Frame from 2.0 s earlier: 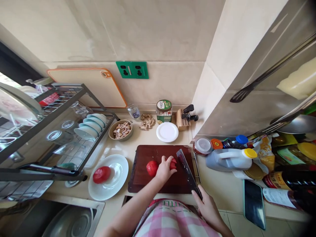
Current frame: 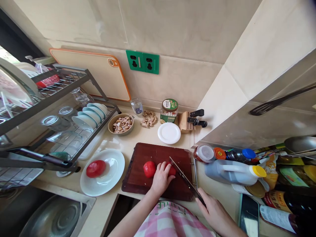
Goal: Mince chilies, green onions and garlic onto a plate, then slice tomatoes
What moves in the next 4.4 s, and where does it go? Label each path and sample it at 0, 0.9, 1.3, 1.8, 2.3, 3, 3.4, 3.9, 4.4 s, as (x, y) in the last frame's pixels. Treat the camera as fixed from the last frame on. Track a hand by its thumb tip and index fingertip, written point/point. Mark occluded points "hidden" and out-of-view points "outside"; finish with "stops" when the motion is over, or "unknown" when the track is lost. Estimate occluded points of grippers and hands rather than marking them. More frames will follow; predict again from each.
black-handled kitchen knife: (186, 178) (174, 172) (179, 174) (174, 169) (172, 167) (175, 171) (173, 167) (169, 166) (175, 173)
left hand: (173, 176)/(172, 164) (170, 174)/(171, 165) (169, 175)/(170, 166) (169, 175)/(170, 168) (168, 175)/(169, 168) (168, 175)/(170, 167) (169, 174)/(169, 165) (168, 174)/(169, 166) (168, 174)/(169, 170)
right hand: (198, 197)/(194, 195) (185, 185)/(183, 184) (190, 191)/(188, 190) (185, 185)/(184, 186) (180, 181)/(179, 180) (184, 186)/(183, 185) (182, 180)/(181, 180) (178, 180)/(178, 180) (185, 186)/(184, 187)

